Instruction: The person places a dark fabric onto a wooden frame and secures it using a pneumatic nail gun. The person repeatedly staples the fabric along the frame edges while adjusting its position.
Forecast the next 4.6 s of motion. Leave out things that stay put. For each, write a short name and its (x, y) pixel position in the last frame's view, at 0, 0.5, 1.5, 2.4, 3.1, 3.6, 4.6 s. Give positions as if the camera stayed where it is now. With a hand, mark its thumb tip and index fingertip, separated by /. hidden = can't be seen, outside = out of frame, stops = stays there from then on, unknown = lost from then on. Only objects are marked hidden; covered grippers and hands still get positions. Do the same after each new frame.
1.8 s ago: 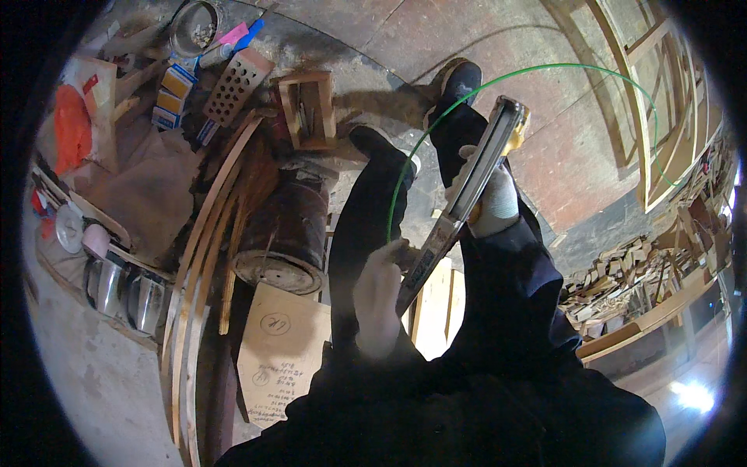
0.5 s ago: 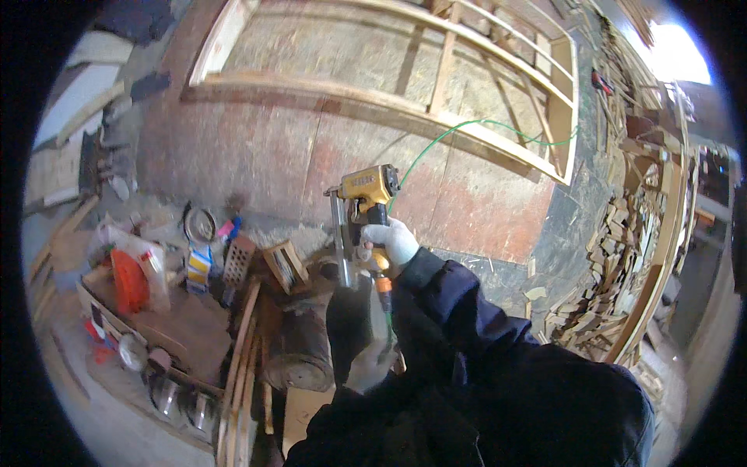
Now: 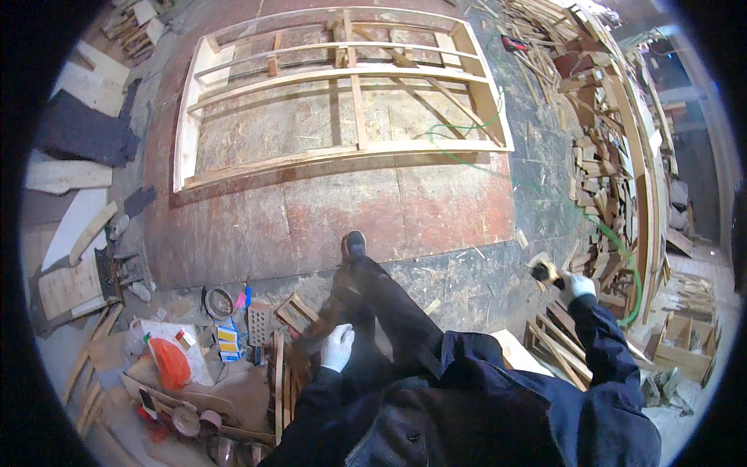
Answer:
yellow and black pneumatic nail gun: (546, 274) (511, 311) (451, 230) (495, 226) (541, 62) hidden hidden
green air hose: (607, 231) (590, 213) (558, 183) (553, 227) (591, 113) (580, 70) hidden
left hand: (351, 333)/(349, 328) (415, 297)/(419, 295) (448, 230)/(456, 235) (352, 247)/(359, 253) (451, 169)/(453, 174) (452, 164)/(458, 169) unknown
right hand: (560, 285)/(560, 275) (514, 325)/(515, 318) (509, 266)/(501, 266) (574, 224)/(579, 226) (584, 45)/(585, 51) (600, 101)/(601, 100) unknown

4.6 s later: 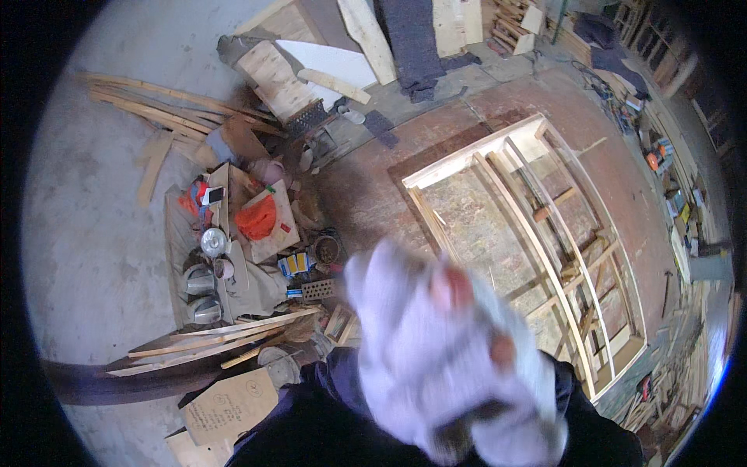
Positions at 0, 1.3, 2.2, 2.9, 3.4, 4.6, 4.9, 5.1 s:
large dark gray felt fabric: (411, 44) (411, 44) (414, 20) (411, 27) (408, 33) (412, 83) (407, 94) (403, 100)
left hand: (468, 339)/(478, 280) (360, 93)/(361, 99) outside outside outside (404, 0)/(408, 4) (406, 13)/(408, 17) (399, 26)/(401, 28)
right hand: (517, 349)/(429, 242) (378, 63)/(372, 69) (410, 19)/(409, 23) (403, 9)/(400, 13) outside (394, 6)/(401, 10) (395, 17)/(405, 23) (393, 24)/(407, 31)

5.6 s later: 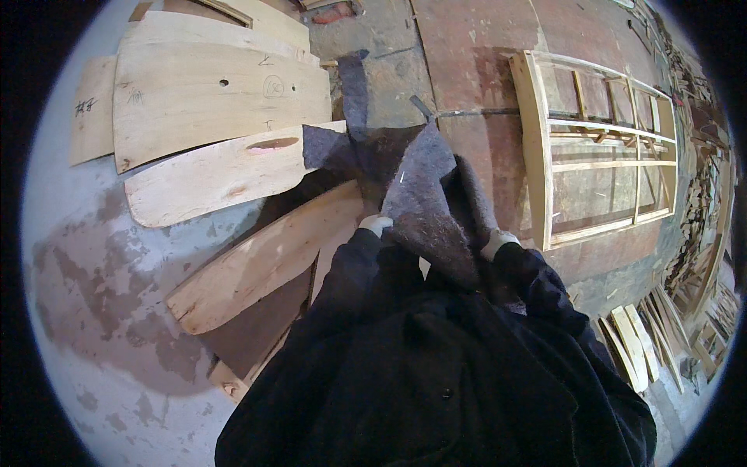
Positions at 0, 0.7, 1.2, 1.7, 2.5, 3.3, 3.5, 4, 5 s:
large dark gray felt fabric: (438, 204) (493, 184) (571, 72) (566, 41) (605, 24) (604, 1) (596, 4) (616, 23) (627, 37)
left hand: (390, 221)/(391, 224) (468, 184)/(477, 175) (526, 35)/(521, 27) outside outside unknown
right hand: (481, 248)/(492, 234) (540, 204)/(541, 199) (631, 124)/(624, 128) (616, 153)/(610, 159) (647, 126)/(635, 125) (585, 62)/(572, 66) (546, 36)/(535, 39) (563, 15)/(550, 12) (617, 20)/(608, 17)

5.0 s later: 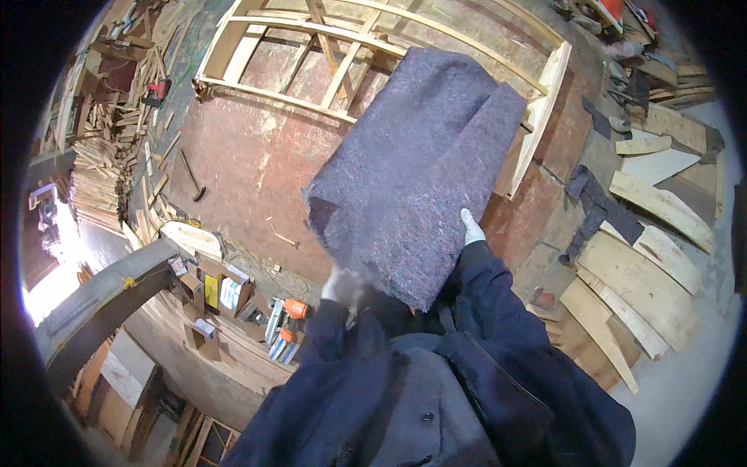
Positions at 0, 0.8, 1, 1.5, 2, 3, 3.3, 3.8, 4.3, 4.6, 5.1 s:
large dark gray felt fabric: (414, 175) (413, 161) (407, 162) (362, 166) (281, 173) (156, 96) (204, 99) (225, 98) (209, 110) (227, 112) (242, 99)
left hand: (332, 265)/(351, 268) (400, 247)/(380, 240) (391, 237)/(374, 221) (257, 233)/(253, 204) (115, 234)/(127, 213) (88, 214)/(89, 203) (154, 187)/(155, 181) (164, 183)/(165, 178) (152, 201)/(151, 200) (181, 217)/(180, 214) (207, 226)/(207, 224)
right hand: (461, 211)/(450, 215) (468, 194)/(454, 200) (503, 151)/(485, 155) (499, 110)/(485, 115) (400, 44)/(402, 55) outside/(186, 1) (244, 45)/(249, 50) (254, 70)/(257, 74) (243, 84)/(244, 89) (252, 100)/(254, 103) (251, 74)/(258, 68)

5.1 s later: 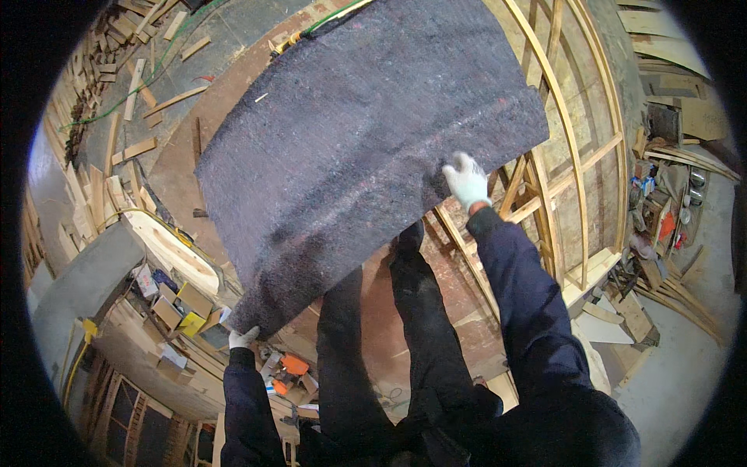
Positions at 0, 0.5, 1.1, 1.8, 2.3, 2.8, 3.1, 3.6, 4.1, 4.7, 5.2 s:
large dark gray felt fabric: (373, 146) (371, 151) (399, 179) (417, 195) (427, 226) (434, 240) (451, 262) (444, 262) (466, 292) (469, 289) (476, 317)
left hand: (256, 329)/(247, 316) (271, 335)/(261, 325) (323, 326)/(322, 319) (407, 274)/(403, 264) (438, 310)/(434, 305) (414, 310)/(410, 304) (427, 308)/(423, 302) (451, 325)/(448, 320) (447, 328)/(443, 322) (462, 329)/(457, 320) (475, 367)/(474, 360)
right hand: (448, 167)/(456, 158) (436, 144)/(447, 137) (492, 242)/(497, 239) (468, 254)/(470, 235) (495, 300)/(498, 292) (464, 270)/(469, 256) (486, 326)/(487, 316) (480, 288)/(485, 277) (499, 341)/(502, 334) (500, 321)/(501, 313) (508, 355)/(509, 347)

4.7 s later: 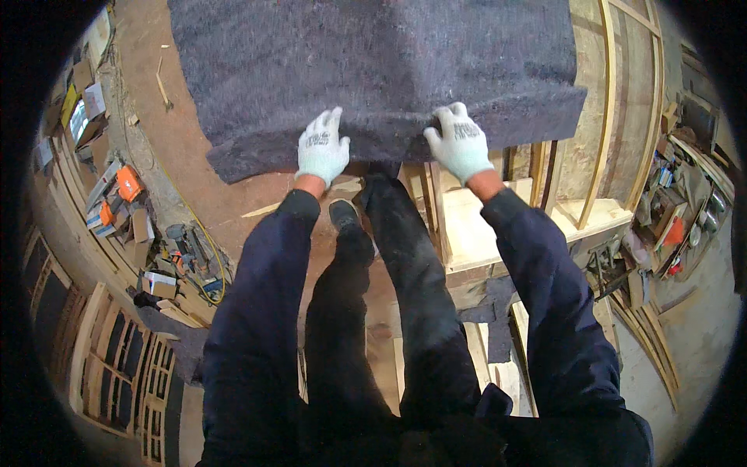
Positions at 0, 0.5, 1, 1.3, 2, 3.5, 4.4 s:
large dark gray felt fabric: (385, 70) (383, 125) (396, 141) (418, 173) (396, 182) (420, 208) (423, 220)
left hand: (343, 138)/(337, 109) (361, 267)/(362, 251) (369, 203)/(372, 182) (380, 277)/(383, 271) (378, 253)/(376, 236) (414, 270)/(411, 257) (458, 297)/(462, 284)
right hand: (431, 129)/(439, 116) (434, 247)/(442, 229) (436, 205)/(444, 193) (440, 280)/(445, 269) (440, 231)/(448, 220) (471, 271)/(475, 261) (512, 291)/(504, 285)

